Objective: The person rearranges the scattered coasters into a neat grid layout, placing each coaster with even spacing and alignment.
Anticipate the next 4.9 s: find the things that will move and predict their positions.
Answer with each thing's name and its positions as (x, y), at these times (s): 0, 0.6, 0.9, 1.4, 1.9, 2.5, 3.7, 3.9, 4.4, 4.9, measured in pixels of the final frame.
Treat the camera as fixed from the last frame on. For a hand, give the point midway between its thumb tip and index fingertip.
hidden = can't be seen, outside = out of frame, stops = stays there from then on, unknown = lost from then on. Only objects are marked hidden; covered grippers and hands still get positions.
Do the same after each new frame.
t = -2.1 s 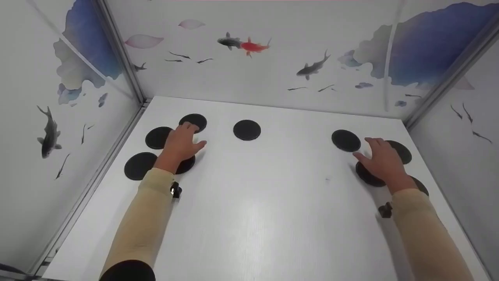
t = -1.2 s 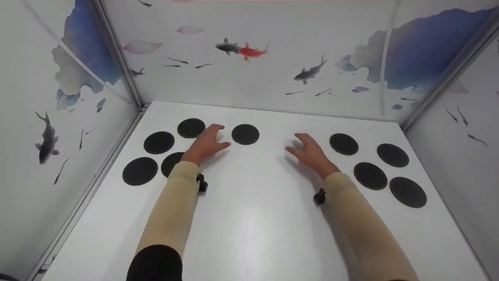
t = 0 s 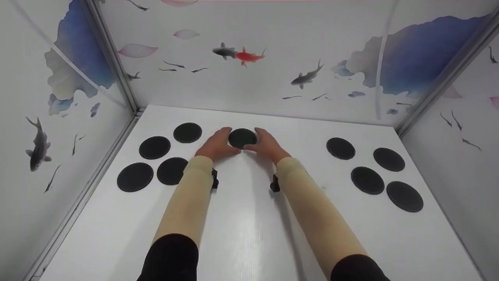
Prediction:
round black coaster: (242, 139) (243, 138) (244, 138) (244, 139) (245, 135) (246, 136) (247, 146) (247, 148) (247, 153) (248, 158)
left hand: (240, 140) (240, 140) (245, 140) (245, 143) (244, 138) (245, 138) (247, 148) (247, 150) (247, 156) (247, 160)
right hand: (254, 138) (253, 141) (251, 141) (251, 142) (253, 138) (255, 138) (257, 148) (257, 151) (256, 156) (257, 160)

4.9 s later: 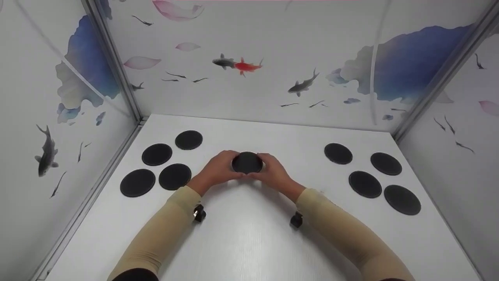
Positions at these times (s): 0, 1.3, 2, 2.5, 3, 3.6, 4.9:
left hand: (246, 166) (246, 171) (245, 174) (245, 175) (245, 174) (245, 173) (279, 163)
right hand: (256, 165) (252, 170) (252, 174) (251, 174) (251, 174) (252, 173) (299, 160)

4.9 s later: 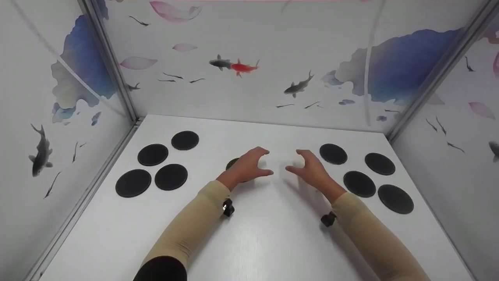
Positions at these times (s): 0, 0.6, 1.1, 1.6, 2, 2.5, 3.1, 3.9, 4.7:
left hand: (275, 163) (308, 167) (328, 171) (342, 177) (353, 179) (355, 186) (353, 186) (358, 188) (353, 181)
right hand: (295, 160) (330, 164) (350, 171) (366, 178) (370, 183) (369, 185) (368, 187) (367, 188) (366, 181)

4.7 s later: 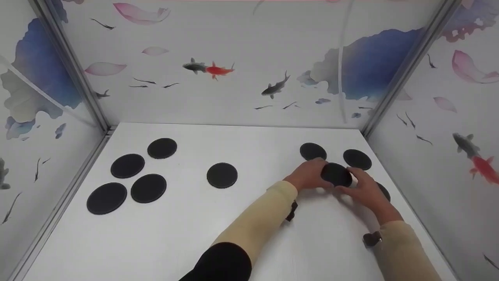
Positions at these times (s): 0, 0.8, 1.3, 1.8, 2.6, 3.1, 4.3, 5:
round black coaster: (336, 175) (321, 172) (308, 170) (295, 168) (276, 164) (267, 165) (253, 167) (252, 169)
left hand: (333, 178) (318, 172) (305, 172) (293, 169) (273, 166) (265, 166) (252, 170) (250, 172)
right hand: (345, 178) (330, 174) (317, 173) (304, 170) (284, 167) (276, 167) (263, 169) (262, 171)

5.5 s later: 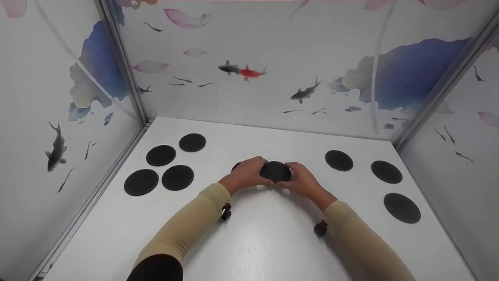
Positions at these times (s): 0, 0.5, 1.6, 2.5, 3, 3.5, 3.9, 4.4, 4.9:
left hand: (273, 175) (273, 177) (273, 179) (273, 179) (273, 179) (276, 177) (292, 178) (313, 182) (342, 190)
right hand: (284, 174) (283, 176) (281, 179) (282, 180) (282, 180) (287, 176) (302, 175) (329, 179) (364, 190)

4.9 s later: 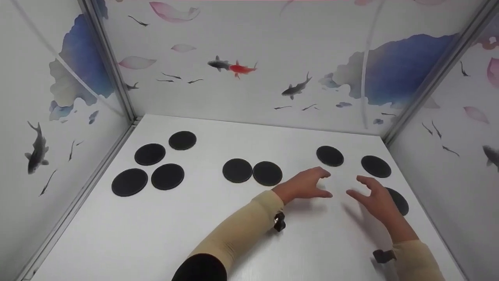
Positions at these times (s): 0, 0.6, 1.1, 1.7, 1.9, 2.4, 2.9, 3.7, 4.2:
round black coaster: (391, 201) (391, 201) (391, 201) (391, 201) (391, 201) (391, 201) (391, 201) (389, 199) (379, 192)
left hand: (333, 186) (358, 192) (370, 196) (380, 201) (381, 202) (380, 201) (385, 201) (383, 200) (374, 196)
right hand: (355, 185) (384, 194) (394, 198) (399, 203) (398, 204) (397, 204) (396, 204) (393, 202) (386, 195)

